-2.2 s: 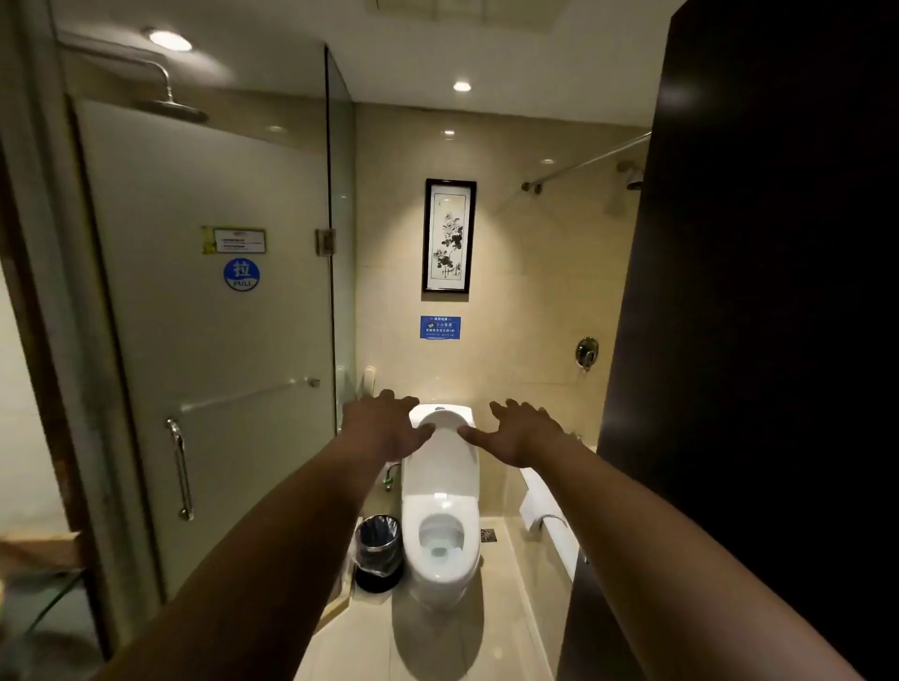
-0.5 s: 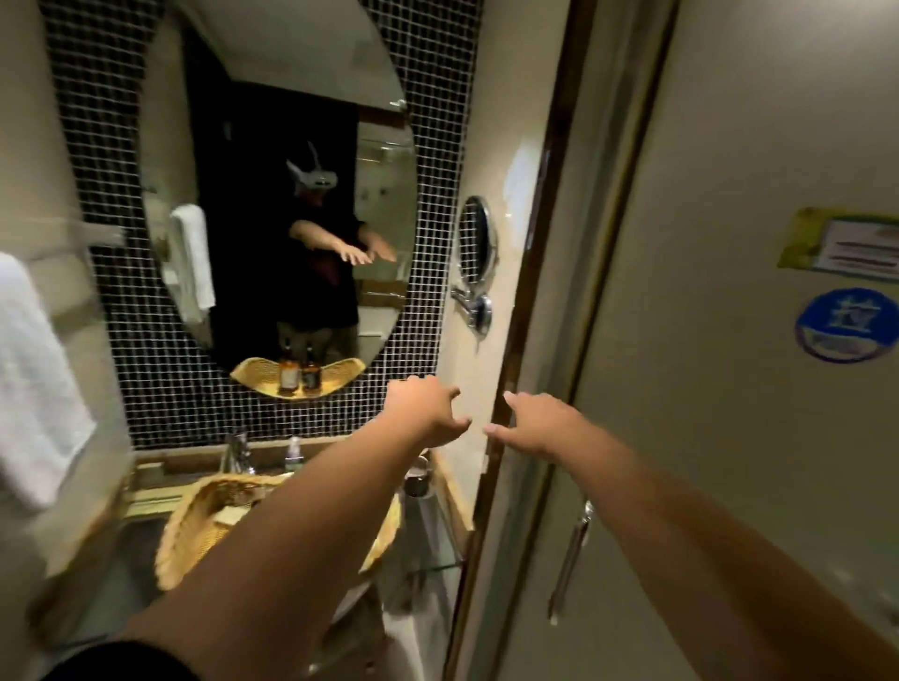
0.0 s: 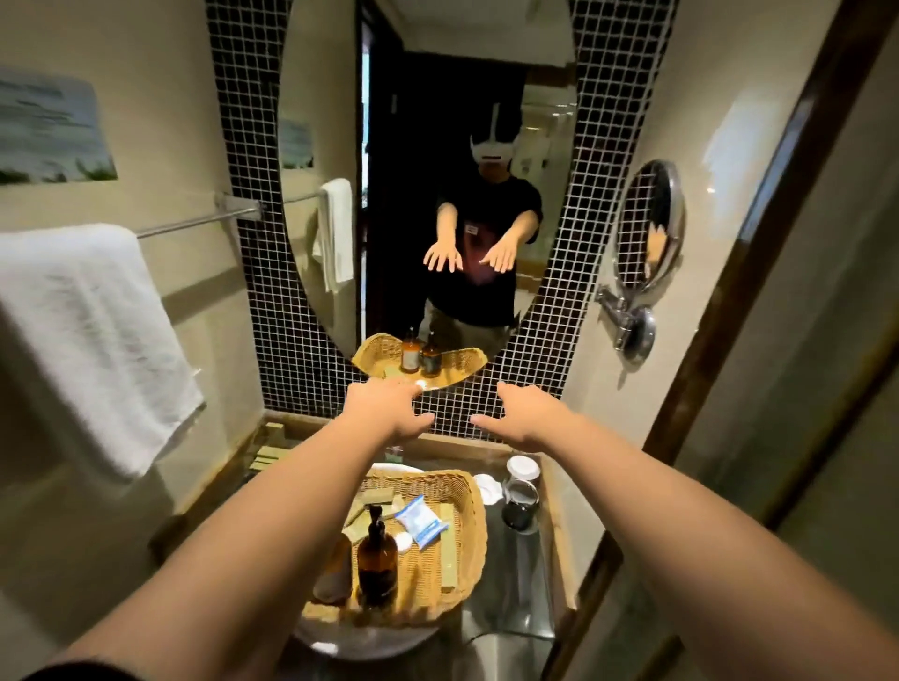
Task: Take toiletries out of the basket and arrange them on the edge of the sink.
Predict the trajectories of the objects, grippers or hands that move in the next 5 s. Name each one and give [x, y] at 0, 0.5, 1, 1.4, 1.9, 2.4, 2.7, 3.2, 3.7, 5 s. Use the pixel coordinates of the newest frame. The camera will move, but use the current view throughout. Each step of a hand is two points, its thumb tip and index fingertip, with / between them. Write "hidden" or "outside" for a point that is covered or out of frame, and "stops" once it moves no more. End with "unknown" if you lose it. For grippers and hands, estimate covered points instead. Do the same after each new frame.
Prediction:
small yellow-green box: hidden [326, 499] [326, 499] [326, 499] [326, 499] [343, 507] [342, 511] [337, 508] [337, 507] [326, 426]
small yellow-green box: [377, 496] [377, 496] [377, 496] [377, 496] [377, 496] [374, 518] [375, 519] [364, 503] [378, 507] [347, 432]
left hand: [435, 414]/[419, 386] [382, 364]/[372, 348] [375, 389]/[367, 376] [356, 481]/[361, 470] [322, 530]/[342, 493] [348, 508]/[346, 488] [350, 513]/[342, 495] [343, 512]/[334, 492] [346, 518]/[335, 490] [331, 430]/[329, 408]
right hand: [472, 416]/[501, 379] [414, 356]/[441, 334] [392, 385]/[413, 364] [384, 473]/[388, 463] [384, 518]/[379, 492] [386, 532]/[382, 513] [397, 534]/[382, 512] [360, 509]/[372, 503] [381, 526]/[378, 498] [341, 448]/[350, 431]

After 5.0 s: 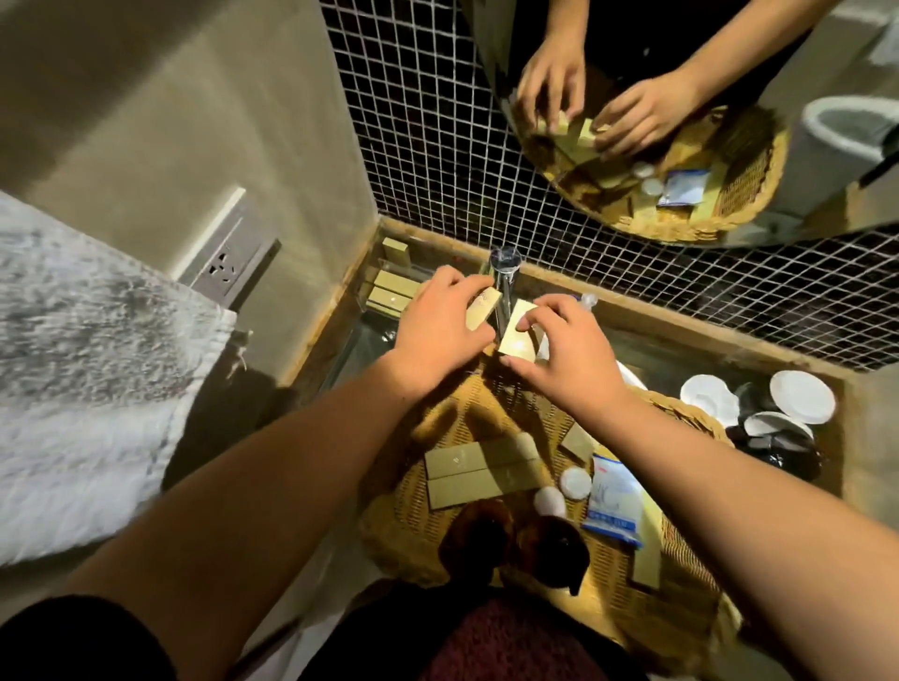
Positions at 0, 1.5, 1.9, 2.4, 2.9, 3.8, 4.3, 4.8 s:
small yellow-green box: [480, 307] hidden hidden hidden hidden hidden [395, 248] [395, 248]
small yellow-green box: [518, 330] [418, 249] stops
left hand: [490, 323]/[488, 274] [401, 256]/[390, 249] [397, 252]/[393, 237] [397, 273]/[397, 257] [412, 306]/[409, 265] [409, 304]/[394, 251] [412, 288]/[391, 251] [514, 356]/[504, 310]
right hand: [507, 362]/[524, 330] [428, 269]/[430, 250] [427, 272]/[435, 262] [431, 271]/[430, 239] [424, 289]/[417, 253] [421, 293]/[420, 287] [424, 282]/[447, 235] [525, 351]/[550, 299]

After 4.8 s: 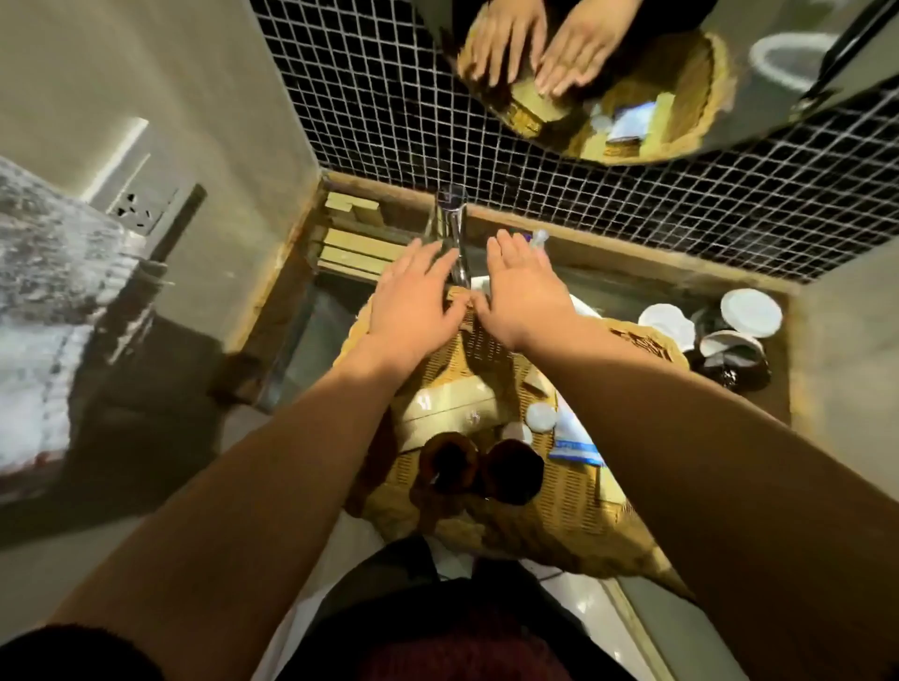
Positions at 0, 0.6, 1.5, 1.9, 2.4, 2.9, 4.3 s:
small yellow-green box: [538, 381] [545, 364] [505, 285] [378, 183] [354, 198] [359, 206] [364, 212]
left hand: [464, 292]/[452, 248] [529, 399]/[539, 356] [488, 288]/[500, 273] [359, 198]/[367, 180] [343, 211]/[336, 204] [349, 246]/[344, 244] [340, 255]/[332, 217]
right hand: [475, 285]/[496, 231] [534, 403]/[549, 362] [510, 292]/[512, 260] [397, 210]/[387, 174] [373, 211]/[365, 202] [378, 223]/[374, 223] [370, 234]/[380, 197]

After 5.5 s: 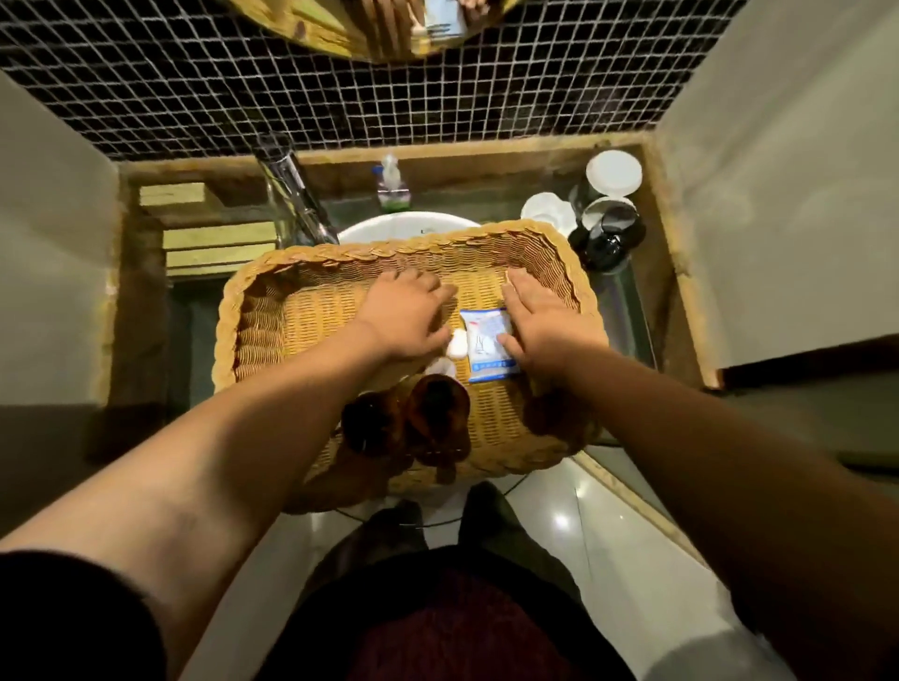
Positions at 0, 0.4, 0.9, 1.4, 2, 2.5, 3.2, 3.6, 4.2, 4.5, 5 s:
blue and white packet: [489, 344] [485, 343] [483, 319] [415, 262] [299, 222] [159, 164] [190, 145] [212, 162] [219, 173] [221, 172] [223, 182]
left hand: [453, 332]/[449, 287] [453, 370]/[458, 329] [478, 343]/[467, 319] [382, 237]/[389, 230] [261, 186]/[252, 160] [139, 157]/[125, 129] [179, 160]/[171, 115] [226, 226]/[189, 151] [222, 229]/[183, 147] [220, 243]/[190, 178] [229, 247]/[213, 198]
right hand: [500, 332]/[507, 275] [485, 374]/[483, 318] [469, 336]/[497, 286] [429, 279]/[449, 239] [311, 230]/[322, 182] [185, 190]/[156, 121] [212, 191]/[186, 127] [217, 197]/[205, 146] [228, 204]/[228, 166] [239, 218]/[233, 170] [236, 228]/[234, 179]

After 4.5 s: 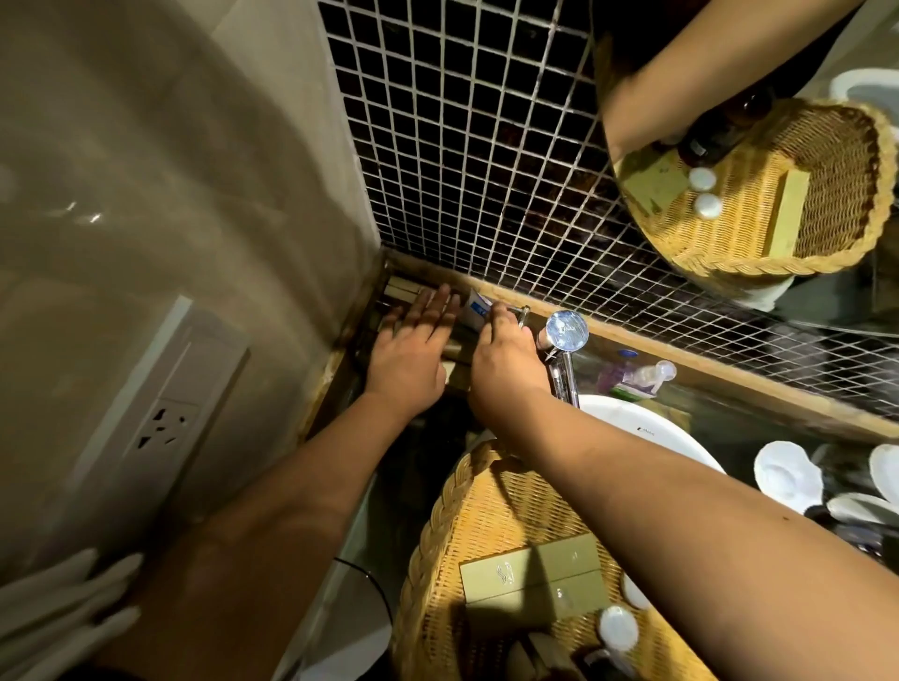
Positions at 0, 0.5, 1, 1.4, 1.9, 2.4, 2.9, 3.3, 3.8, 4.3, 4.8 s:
long yellow-green box: [528, 566] [528, 566] [528, 566] [528, 566] [528, 566] [528, 566] [528, 566] [585, 513] [585, 514] [588, 516] [623, 499]
long yellow-green box: [535, 604] [535, 604] [535, 604] [535, 604] [535, 604] [535, 604] [535, 604] [535, 604] [578, 584] [576, 583] [644, 582]
left hand: [440, 363]/[448, 298] [445, 368]/[453, 316] [461, 375]/[462, 306] [453, 366]/[456, 315] [498, 394]/[482, 327] [550, 584]/[559, 511] [551, 564]/[560, 511] [558, 540]/[581, 501] [556, 535]/[574, 501] [569, 539]/[594, 503] [600, 527]/[646, 485]
right hand: [482, 364]/[496, 311] [471, 368]/[488, 313] [452, 366]/[471, 306] [460, 361]/[487, 314] [521, 437]/[557, 362] [602, 583]/[578, 515] [596, 599]/[578, 514] [636, 590]/[614, 528] [636, 607]/[607, 556] [614, 609]/[583, 550] [655, 593]/[634, 551]

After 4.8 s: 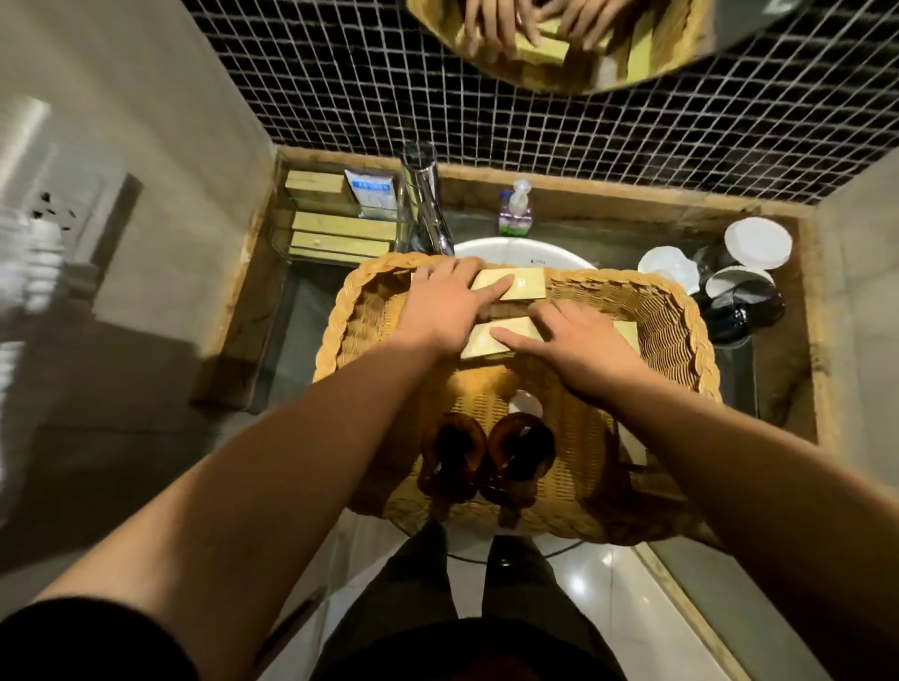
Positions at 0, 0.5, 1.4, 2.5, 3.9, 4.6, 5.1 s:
long yellow-green box: [492, 285] [362, 182] [330, 216] [335, 231] [309, 217] stops
long yellow-green box: [508, 336] [462, 178] [392, 147] [387, 161] [342, 227] [322, 216] [322, 216]
left hand: [480, 315]/[510, 270] [349, 210]/[380, 156] [312, 241]/[351, 208] [330, 280]/[361, 237] [318, 308]/[312, 247] [363, 276]/[389, 229] [355, 276]/[392, 232]
right hand: [534, 357]/[496, 311] [536, 182]/[449, 156] [466, 172]/[384, 135] [468, 180]/[388, 145] [359, 267]/[338, 238] [350, 252]/[373, 211] [464, 314]/[487, 258]

